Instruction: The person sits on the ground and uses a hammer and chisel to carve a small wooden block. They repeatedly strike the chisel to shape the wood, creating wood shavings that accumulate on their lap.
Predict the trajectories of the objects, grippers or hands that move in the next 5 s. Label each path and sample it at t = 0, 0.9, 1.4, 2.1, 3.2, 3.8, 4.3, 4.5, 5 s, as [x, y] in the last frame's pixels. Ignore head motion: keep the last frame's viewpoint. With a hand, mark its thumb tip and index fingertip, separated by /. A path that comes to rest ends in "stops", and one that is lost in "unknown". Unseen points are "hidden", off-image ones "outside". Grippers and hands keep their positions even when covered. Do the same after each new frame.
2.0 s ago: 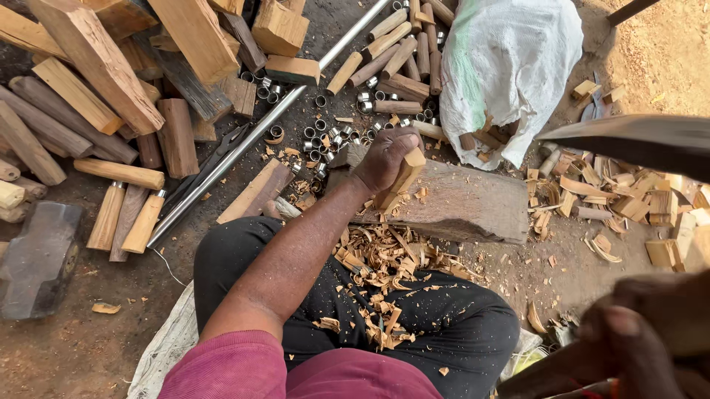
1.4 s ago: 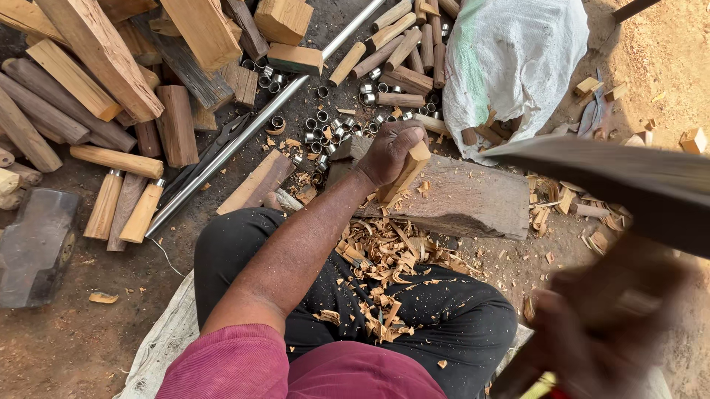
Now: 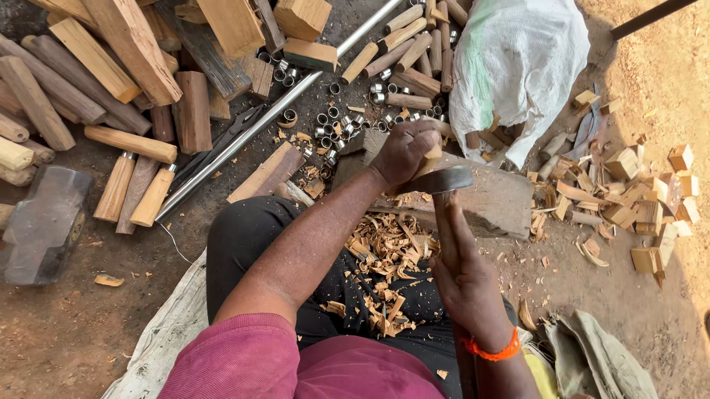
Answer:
adze with curved steel head and wooden handle: [444, 207] [649, 265] [622, 258] [446, 213] [469, 228] [474, 213] [473, 195] [644, 247] [629, 248]
small light wooden block: [424, 163] [412, 171] [414, 172] [418, 172] [407, 161] [416, 163] stops
left hand: [433, 132]/[435, 148] [428, 131]/[427, 147] [430, 131]/[426, 146] [432, 132]/[434, 146] [423, 104]/[423, 123] [433, 126]/[429, 138] [436, 126]/[432, 142] [434, 127]/[433, 143] [434, 120]/[431, 137]
right hand: [431, 253]/[455, 189] [503, 301]/[561, 247] [511, 297]/[578, 252] [448, 273]/[479, 221] [446, 277]/[484, 228] [459, 282]/[492, 220] [459, 263]/[487, 198] [544, 297]/[610, 238] [531, 292]/[594, 233]

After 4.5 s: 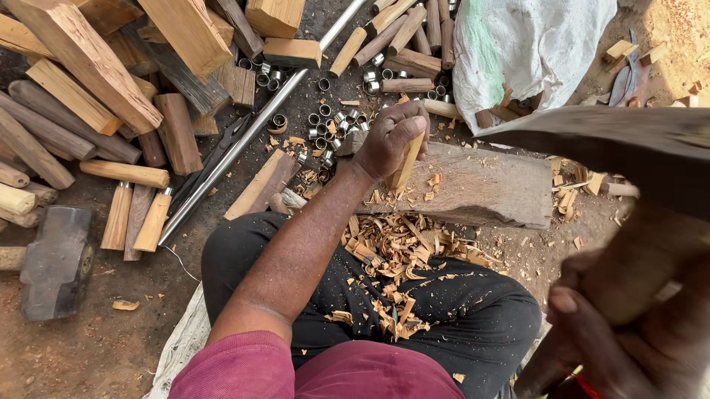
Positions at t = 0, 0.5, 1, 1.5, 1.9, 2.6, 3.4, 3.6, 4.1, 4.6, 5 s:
adze with curved steel head and wooden handle: [652, 238] [638, 238] [673, 250] [646, 231] [442, 213] [446, 200] [657, 222] [461, 181] [449, 187] [439, 192] [432, 198]
small light wooden block: [407, 158] [405, 157] [410, 159] [408, 156] [391, 151] [393, 163] [397, 164] [396, 163] [394, 165] [397, 158] [396, 155]
left hand: [419, 118]/[421, 134] [416, 112]/[417, 128] [422, 118]/[422, 133] [420, 114]/[420, 127] [403, 96]/[410, 118] [402, 117]/[412, 131] [411, 129]/[419, 142] [410, 128]/[417, 142] [408, 128]/[417, 141] [407, 122]/[417, 136] [406, 122]/[416, 135]
right hand: [541, 297]/[613, 229] [531, 290]/[596, 223] [528, 293]/[592, 226] [548, 296]/[636, 234] [434, 268]/[460, 216] [445, 270]/[468, 211] [538, 290]/[621, 217] [453, 256]/[485, 177] [446, 259]/[470, 184] [433, 255]/[455, 189] [439, 265]/[457, 200]

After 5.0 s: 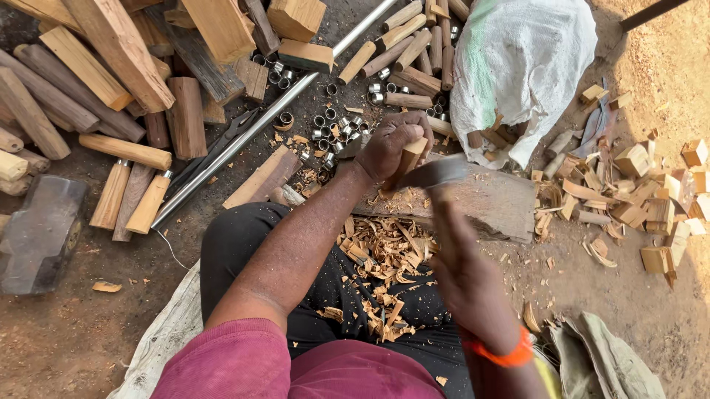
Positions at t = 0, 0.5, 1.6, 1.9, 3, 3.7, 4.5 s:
adze with curved steel head and wooden handle: [443, 204] [430, 200] [585, 222] [489, 200] [509, 199] [677, 266] [477, 208]
small light wooden block: [406, 163] [402, 159] [410, 164] [411, 177] [415, 175] [417, 176] [426, 170]
left hand: [419, 132]/[426, 145] [412, 124]/[423, 135] [427, 130]/[435, 138] [438, 143]/[436, 155] [430, 140]/[440, 153] [434, 141]/[442, 155] [438, 136]/[445, 152]
right hand: [443, 270]/[469, 207] [430, 261]/[452, 201] [522, 279]/[612, 216] [492, 272]/[543, 212] [480, 254]/[527, 183] [511, 291]/[575, 236] [456, 263]/[489, 198]

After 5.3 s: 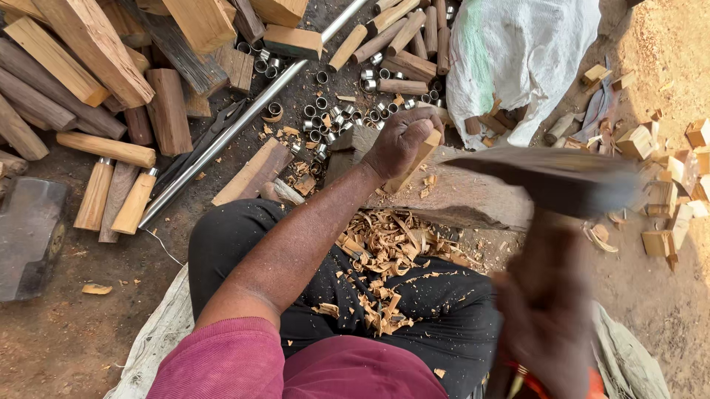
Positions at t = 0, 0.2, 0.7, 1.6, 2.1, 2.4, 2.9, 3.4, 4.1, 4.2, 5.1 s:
adze with curved steel head and wooden handle: [555, 238] [466, 202] [459, 206] [431, 208] [430, 208] [507, 218] [497, 223] [500, 220] [484, 236] [479, 236] [496, 229]
small light wooden block: [414, 162] [418, 159] [420, 159] [420, 156] [406, 159] [398, 153] [442, 161] [402, 189] [493, 259] [493, 259] [416, 147]
left hand: [428, 125]/[435, 138] [429, 121]/[436, 139] [429, 120]/[438, 137] [429, 125]/[435, 138] [419, 122]/[426, 140] [401, 104]/[418, 115] [453, 153]/[459, 127] [434, 174]/[423, 147] [513, 396]/[566, 349] outside/[571, 359] [401, 163]/[421, 129]
right hand: [518, 288]/[603, 245] [450, 262]/[485, 198] [440, 265]/[474, 205] [426, 263]/[449, 203] [442, 263]/[477, 201] [477, 269]/[519, 218] [465, 265]/[512, 220] [471, 264]/[517, 222] [461, 278]/[504, 237] [459, 278]/[500, 236] [466, 268]/[511, 226]

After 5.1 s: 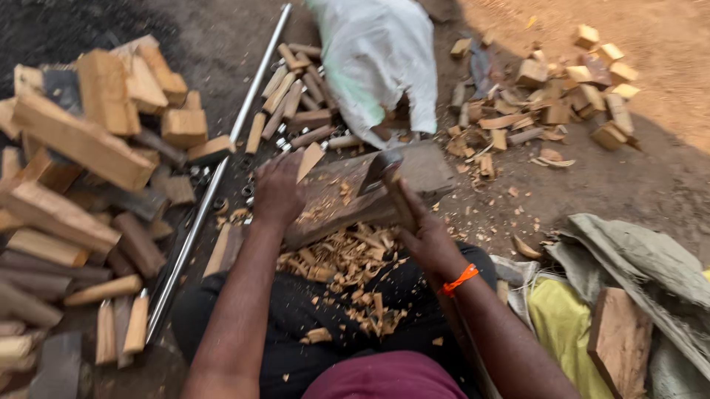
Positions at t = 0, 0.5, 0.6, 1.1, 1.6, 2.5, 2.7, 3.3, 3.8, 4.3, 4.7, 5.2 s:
adze with curved steel head and wooden handle: [394, 191] [392, 184] [391, 181] [394, 184] [397, 182] [392, 177] [391, 179] [387, 184] [390, 184] [362, 178] [343, 175] [360, 170]
small light wooden block: [306, 165] [316, 180] [316, 182] [321, 162] [309, 159] [296, 163] [297, 160] [302, 163] [288, 171] [296, 178] [304, 177] [306, 180]
left hand: [304, 183]/[300, 150] [310, 205]/[315, 172] [306, 195]/[317, 169] [331, 172]/[317, 157] [322, 162]/[314, 152] [296, 150]/[299, 141] [296, 150]/[298, 140] [307, 153]/[297, 142] [256, 137]/[297, 147] [282, 140]/[305, 152] [301, 146]/[313, 157] [310, 147]/[320, 161]
right hand: [394, 235]/[402, 182] [394, 229]/[401, 173] [394, 228]/[401, 172] [393, 229]/[404, 176] [397, 228]/[411, 173] [391, 224]/[406, 171] [391, 227]/[405, 173] [387, 230]/[401, 176] [391, 230]/[406, 177] [383, 237]/[375, 176] [362, 228]/[363, 164] [373, 237]/[374, 169]

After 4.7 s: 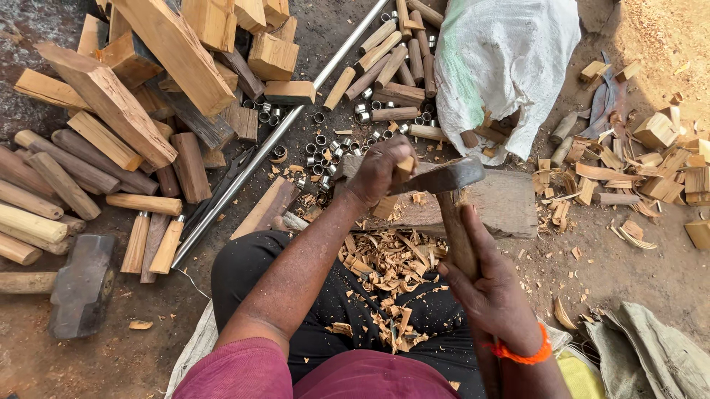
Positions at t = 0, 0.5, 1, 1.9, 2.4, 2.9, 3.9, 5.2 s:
adze with curved steel head and wooden handle: [451, 208] [466, 207] [481, 200] [648, 239] [662, 246] [658, 251] [629, 239] [439, 215]
left hand: [403, 151]/[410, 166] [411, 155]/[415, 173] [412, 158]/[412, 174] [413, 160]/[418, 172] [413, 156]/[418, 172] [416, 152]/[419, 164] [416, 140]/[418, 157] [404, 135]/[420, 145]
right hand: [451, 272]/[480, 207] [455, 282]/[484, 212] [473, 271]/[510, 197] [560, 299]/[643, 240] [508, 283]/[571, 206] [529, 290]/[594, 230] [495, 252]/[538, 176] [437, 273]/[455, 222]

